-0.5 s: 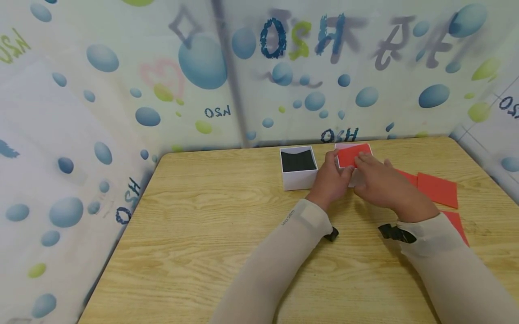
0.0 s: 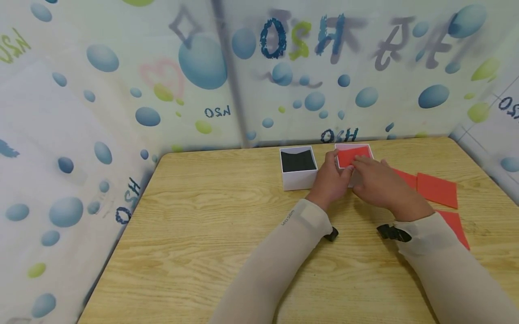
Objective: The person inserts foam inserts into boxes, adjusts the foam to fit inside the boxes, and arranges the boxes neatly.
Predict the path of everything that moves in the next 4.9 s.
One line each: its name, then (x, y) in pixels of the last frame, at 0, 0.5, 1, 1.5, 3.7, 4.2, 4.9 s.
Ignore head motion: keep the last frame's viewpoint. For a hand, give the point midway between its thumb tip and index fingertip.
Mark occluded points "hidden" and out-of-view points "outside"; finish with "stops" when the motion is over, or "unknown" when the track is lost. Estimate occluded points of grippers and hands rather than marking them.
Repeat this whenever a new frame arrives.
red foam sheet: (454, 224) (454, 224) (454, 224) (454, 224) (454, 224) (449, 225) (441, 226)

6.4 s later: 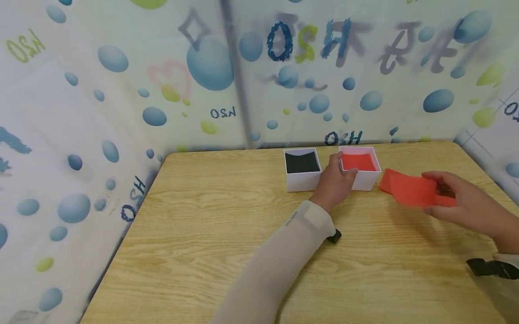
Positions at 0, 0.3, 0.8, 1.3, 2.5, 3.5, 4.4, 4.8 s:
red foam sheet: (414, 191) (399, 177) (382, 164) (370, 154) (360, 156) stops
right hand: (417, 190) (404, 178) (387, 165) (375, 155) (367, 151) (367, 152) (354, 166) (353, 168)

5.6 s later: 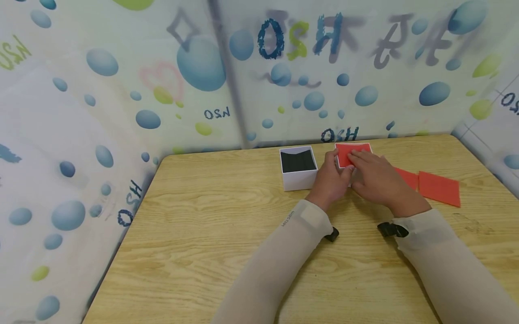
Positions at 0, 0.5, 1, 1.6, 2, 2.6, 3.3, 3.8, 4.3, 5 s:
red foam sheet: (409, 177) (409, 177) (409, 177) (409, 177) (409, 177) (409, 177) (409, 177) (397, 181) (395, 180) (394, 177)
right hand: (348, 168) (349, 169) (349, 169) (348, 170) (348, 170) (373, 151) (403, 172) (402, 184) (402, 185) (401, 181)

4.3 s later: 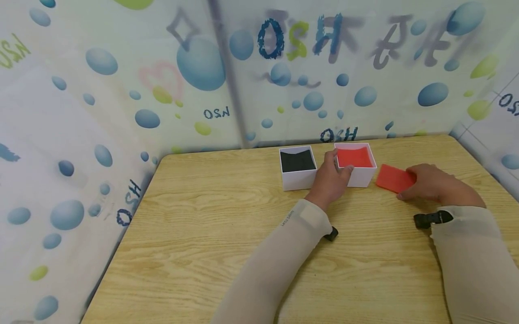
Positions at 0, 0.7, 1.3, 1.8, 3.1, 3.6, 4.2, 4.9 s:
red foam sheet: (396, 179) (394, 175) (397, 165) (400, 151) (359, 149) (358, 150) (357, 154) (356, 155)
right hand: (401, 185) (400, 181) (401, 169) (401, 153) (365, 152) (361, 160) (360, 164) (357, 161)

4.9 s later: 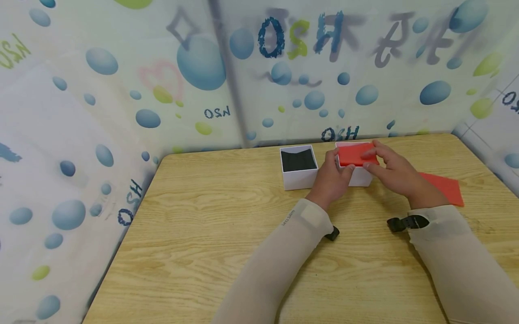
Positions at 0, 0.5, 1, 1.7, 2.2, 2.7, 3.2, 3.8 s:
right hand: (358, 160) (359, 153) (357, 156) (351, 170) (347, 173) (348, 171) (348, 172) (352, 162)

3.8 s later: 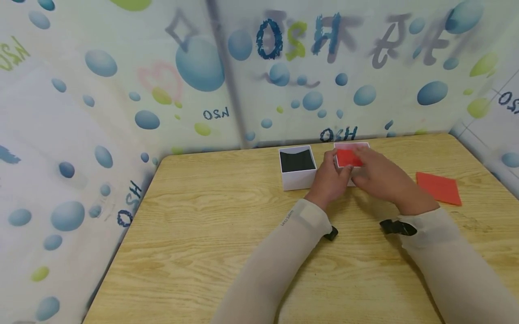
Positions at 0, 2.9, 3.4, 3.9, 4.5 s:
red foam sheet: (439, 188) hidden hidden (419, 173) (414, 161)

